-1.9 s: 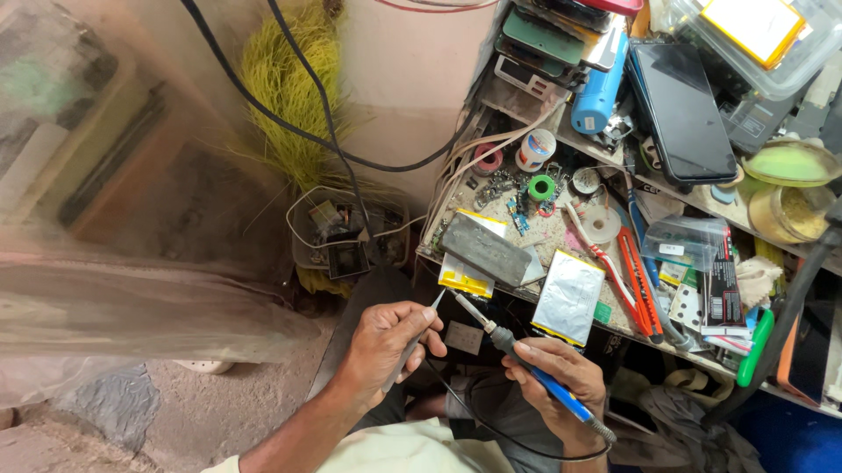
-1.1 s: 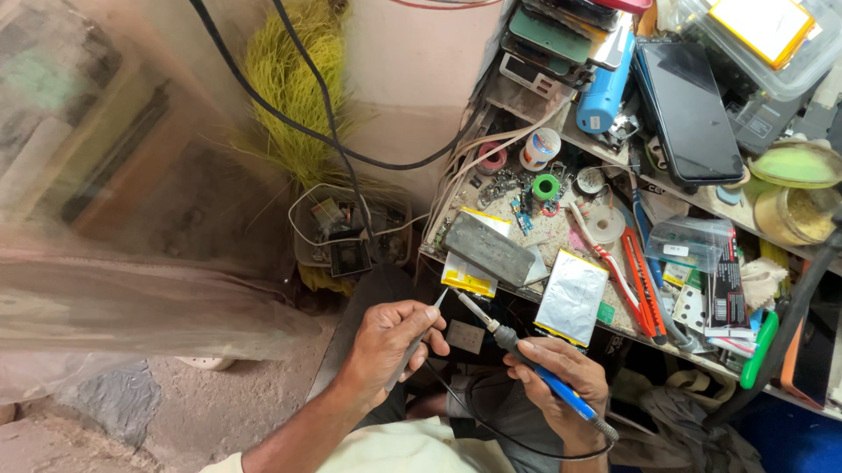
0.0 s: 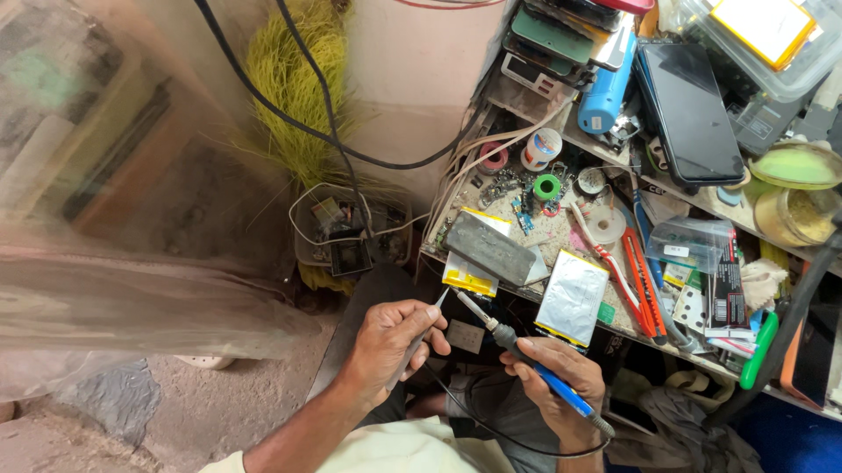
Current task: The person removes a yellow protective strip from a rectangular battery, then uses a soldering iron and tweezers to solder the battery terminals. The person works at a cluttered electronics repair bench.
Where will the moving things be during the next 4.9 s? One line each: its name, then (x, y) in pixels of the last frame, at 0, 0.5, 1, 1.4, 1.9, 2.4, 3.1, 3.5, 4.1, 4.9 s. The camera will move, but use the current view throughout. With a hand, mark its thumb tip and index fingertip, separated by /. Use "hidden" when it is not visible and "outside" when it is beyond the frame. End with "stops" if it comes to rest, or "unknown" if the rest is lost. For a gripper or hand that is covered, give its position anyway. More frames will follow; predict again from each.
blue-handled soldering iron: (528, 357) (526, 358) (527, 359) (528, 359) (529, 360) (529, 361) (526, 357) (541, 381) (501, 353) (429, 331)
metal tweezers: (417, 340) (416, 341) (419, 340) (419, 340) (420, 341) (421, 342) (420, 341) (423, 330) (432, 352) (389, 345)
left hand: (431, 309)/(441, 325) (430, 309)/(440, 327) (432, 310)/(442, 326) (432, 310)/(442, 326) (432, 312)/(442, 328) (433, 312)/(442, 328) (432, 312)/(442, 328) (428, 316)/(438, 330) (456, 382)/(463, 360) (427, 352)/(432, 337)
right hand: (518, 366)/(521, 340) (515, 367)/(519, 341) (517, 368)/(521, 341) (517, 368)/(521, 342) (519, 369)/(523, 342) (519, 370)/(522, 346) (519, 367)/(521, 342) (532, 388)/(546, 362) (492, 369)/(511, 361) (462, 407)/(476, 377)

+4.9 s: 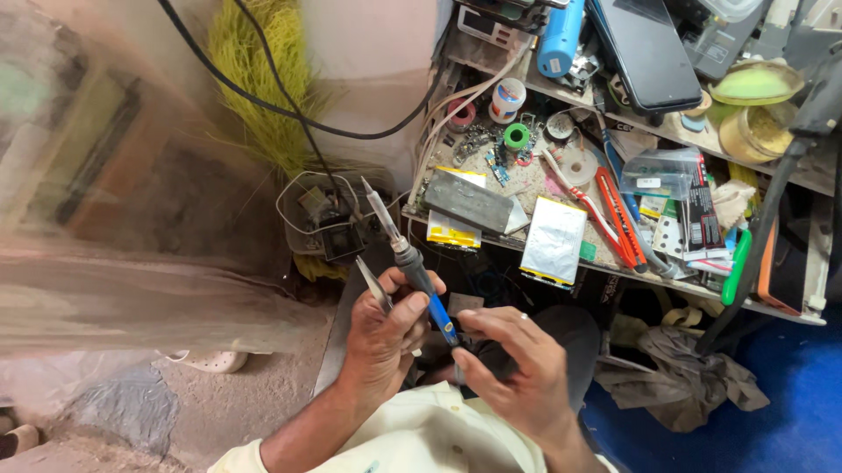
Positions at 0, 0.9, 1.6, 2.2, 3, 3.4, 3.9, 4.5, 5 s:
blue-handled soldering iron: (421, 282) (419, 282) (439, 297) (602, 333) (558, 326) (552, 323) (555, 315) (542, 322) (541, 315)
metal tweezers: (384, 300) (386, 302) (393, 313) (443, 327) (419, 314) (430, 316) (430, 316) (444, 308) (446, 303)
left hand: (421, 301)/(425, 288) (417, 298)/(427, 284) (433, 313)/(441, 292) (458, 333)/(471, 326) (428, 297)/(443, 301) (432, 300)/(448, 305) (432, 302)/(445, 306) (445, 295)/(458, 298) (447, 290)/(458, 295)
right hand: (459, 347)/(469, 316) (445, 331)/(461, 322) (529, 359)/(520, 330) (613, 381)/(614, 348) (558, 332)/(561, 305) (547, 328)/(553, 303) (563, 322)/(553, 299) (536, 323)/(540, 303) (541, 314)/(537, 296)

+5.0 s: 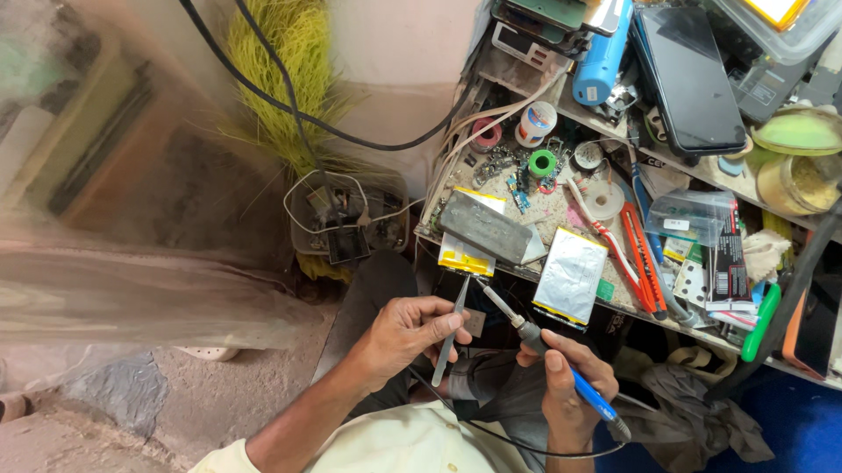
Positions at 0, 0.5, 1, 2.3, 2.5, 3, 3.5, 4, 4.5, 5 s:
blue-handled soldering iron: (550, 353) (546, 348) (546, 346) (543, 341) stops
right hand: (550, 353)/(547, 331) (549, 347)/(544, 325) (549, 346)/(543, 324) (544, 341)/(541, 320) (541, 341)/(540, 321) (538, 342)/(539, 324) (535, 343)/(537, 327) stops

